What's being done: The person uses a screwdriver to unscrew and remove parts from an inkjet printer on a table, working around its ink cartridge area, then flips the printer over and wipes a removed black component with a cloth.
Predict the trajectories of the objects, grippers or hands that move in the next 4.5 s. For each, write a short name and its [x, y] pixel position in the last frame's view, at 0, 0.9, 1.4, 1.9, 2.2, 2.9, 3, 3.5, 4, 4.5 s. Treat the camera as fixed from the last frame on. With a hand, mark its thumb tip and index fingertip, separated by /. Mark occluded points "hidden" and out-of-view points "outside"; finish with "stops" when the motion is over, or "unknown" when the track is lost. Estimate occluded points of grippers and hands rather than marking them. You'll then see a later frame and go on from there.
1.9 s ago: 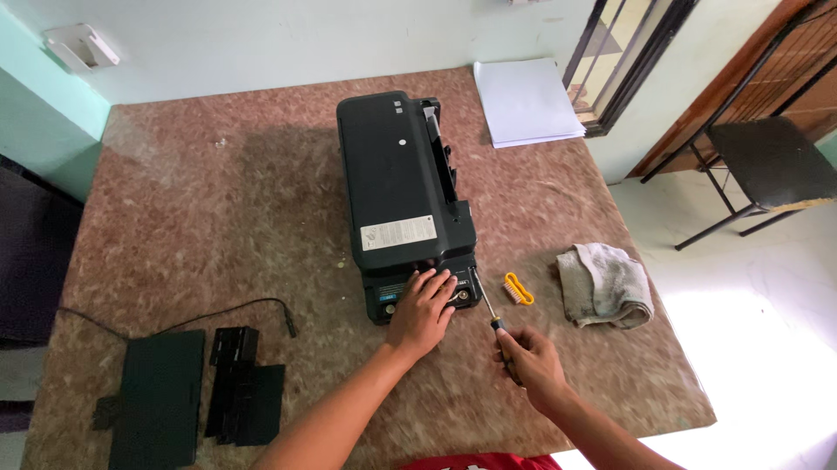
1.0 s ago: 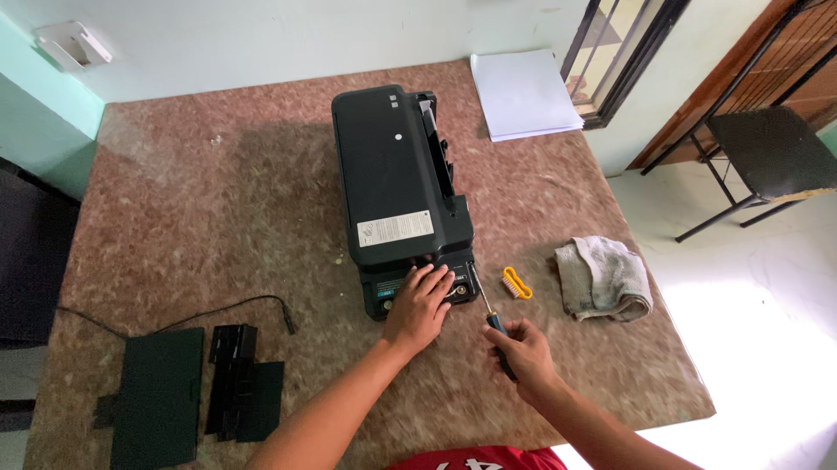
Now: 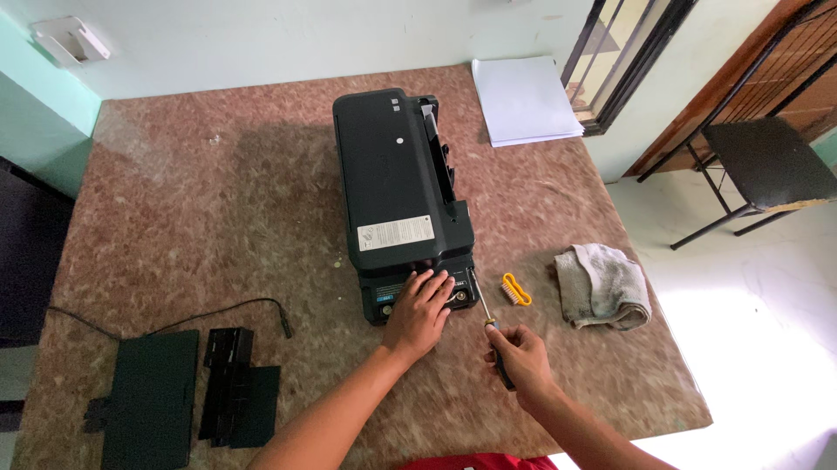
dark-handled screwdriver: [492, 328] [491, 328] [490, 325] [489, 326] [491, 327] [489, 328] [490, 327] [499, 331] [476, 329] [463, 332]
left hand: [448, 308]/[450, 278] [448, 307]/[450, 277] [448, 308]/[450, 279] [448, 308]/[452, 278] [447, 309]/[451, 279] [447, 309]/[451, 279] [447, 309]/[451, 280] [406, 313]/[411, 300] [310, 350]/[308, 343] [298, 390]/[289, 381]
right hand: [490, 328]/[496, 338] [495, 322]/[490, 333] [488, 329]/[492, 339] [485, 326]/[491, 336] [487, 328]/[493, 338] [489, 328]/[489, 339] [494, 325]/[488, 335] [498, 332]/[499, 342] [476, 332]/[480, 344] [460, 337]/[464, 346]

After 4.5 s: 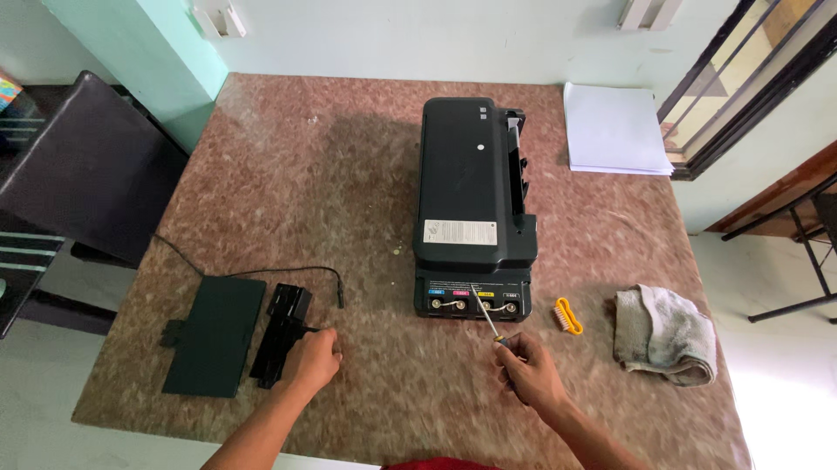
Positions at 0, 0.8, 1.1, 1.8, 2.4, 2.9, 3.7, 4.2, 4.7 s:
dark-handled screwdriver: [501, 341] [461, 334] [460, 332] [456, 334] [442, 348] [431, 348] [421, 347] stops
left hand: [335, 357]/[328, 347] [419, 277]/[426, 277] [418, 275]/[426, 276] [418, 276]/[426, 277] [420, 287]/[422, 292] stops
right hand: [497, 344]/[499, 355] [460, 339]/[464, 349] [458, 337]/[462, 346] [456, 337]/[459, 350] [447, 344]/[438, 358] [437, 350]/[427, 360] [426, 345]/[419, 353] [421, 350]/[415, 354] [418, 349]/[412, 352]

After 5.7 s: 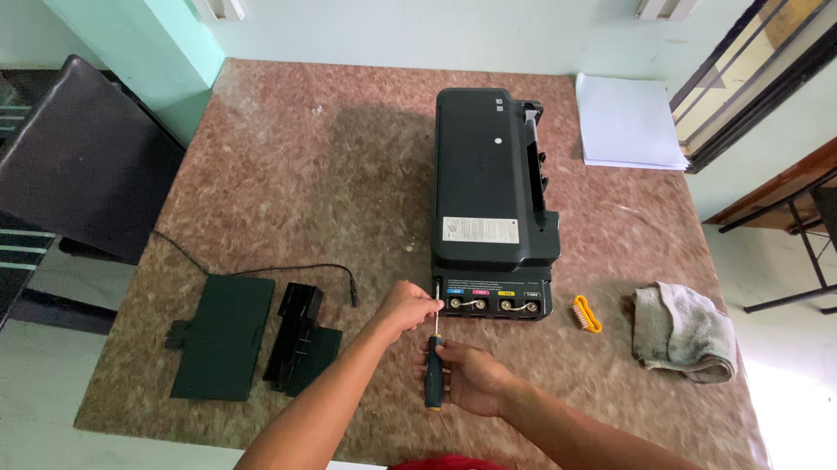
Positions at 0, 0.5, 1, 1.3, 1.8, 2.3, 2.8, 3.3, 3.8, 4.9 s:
left hand: [441, 304]/[433, 313] [443, 303]/[434, 315] [442, 306]/[434, 316] [444, 313]/[442, 320] [442, 312]/[442, 321] [444, 316]/[444, 324] [441, 314]/[441, 322] [438, 313]/[436, 320] [444, 315]/[439, 322] [439, 319]/[442, 328]
right hand: [439, 348]/[424, 352] [434, 357]/[437, 362] [441, 354]/[434, 359] [437, 356]/[435, 360] [438, 359]/[431, 362] [442, 354]/[431, 356] [436, 355]/[428, 355] [434, 369]/[432, 363] [429, 372]/[430, 369] [431, 366]/[422, 362]

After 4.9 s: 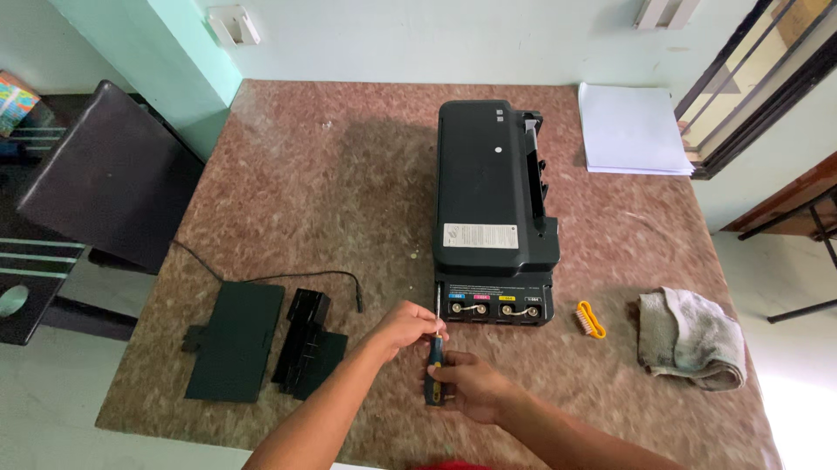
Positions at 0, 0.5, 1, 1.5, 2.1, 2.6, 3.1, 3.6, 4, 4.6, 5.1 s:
left hand: [441, 323]/[445, 332] [438, 322]/[441, 332] [436, 305]/[433, 312] [433, 285]/[430, 281] [444, 320]/[435, 329] [444, 319]/[440, 331] [428, 288]/[424, 293] [434, 281]/[434, 277] [434, 281]/[434, 276] [438, 285]/[431, 278] [443, 322]/[435, 327]

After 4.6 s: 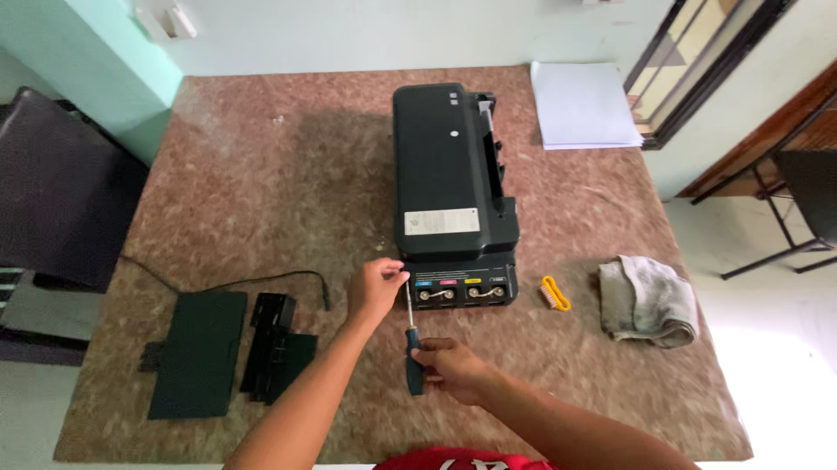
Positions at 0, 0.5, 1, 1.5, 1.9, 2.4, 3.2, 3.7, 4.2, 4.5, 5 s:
dark-handled screwdriver: [412, 334] [414, 334] [414, 332] [416, 337] [442, 313] [590, 246] [574, 252] stops
left hand: [407, 273]/[400, 267] [416, 310]/[408, 315] [417, 314]/[410, 320] [418, 317]/[410, 323] [424, 291]/[422, 303] [409, 276]/[411, 281] [416, 281]/[397, 271] [418, 281]/[399, 274] [418, 280]/[395, 274] [418, 281]/[395, 276] [426, 290]/[408, 277]
right hand: [416, 352]/[409, 355] [411, 353]/[411, 357] [415, 350]/[412, 356] [415, 356]/[415, 357] [439, 334]/[438, 329] [582, 259]/[594, 257] [566, 261]/[588, 250] [546, 292]/[567, 294] [552, 286]/[578, 289] [554, 273]/[569, 276] [506, 218]/[504, 230]

